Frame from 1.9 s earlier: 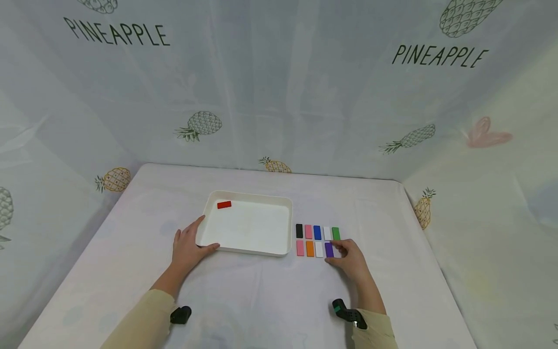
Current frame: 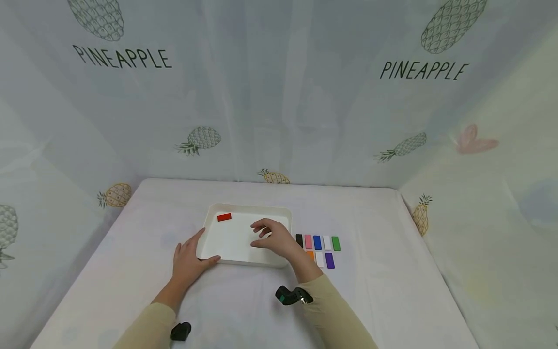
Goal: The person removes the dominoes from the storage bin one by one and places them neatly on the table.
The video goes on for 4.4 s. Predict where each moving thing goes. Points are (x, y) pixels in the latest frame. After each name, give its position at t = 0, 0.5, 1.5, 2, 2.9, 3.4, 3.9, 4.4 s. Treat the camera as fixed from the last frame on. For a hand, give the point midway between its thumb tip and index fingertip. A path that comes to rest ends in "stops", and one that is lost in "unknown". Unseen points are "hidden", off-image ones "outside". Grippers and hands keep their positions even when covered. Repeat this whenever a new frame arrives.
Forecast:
red domino: (224, 217) (224, 217) (224, 217) (222, 217) (222, 226) (223, 226) (222, 226) (222, 232)
right hand: (250, 238) (235, 227) (222, 226) (220, 229) (222, 229) (221, 229) (220, 231) (222, 235)

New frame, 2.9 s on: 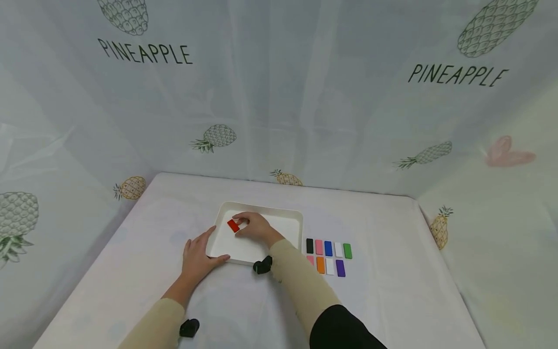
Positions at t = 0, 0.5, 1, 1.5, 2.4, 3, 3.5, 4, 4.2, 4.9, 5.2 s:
red domino: (234, 226) (234, 226) (234, 226) (234, 232) (249, 243) (269, 249) (301, 258) (335, 260) (345, 261) (354, 266) (354, 266)
right hand: (233, 229) (232, 229) (231, 230) (233, 235) (247, 245) (267, 252) (299, 261) (335, 262) (345, 263) (356, 270) (355, 271)

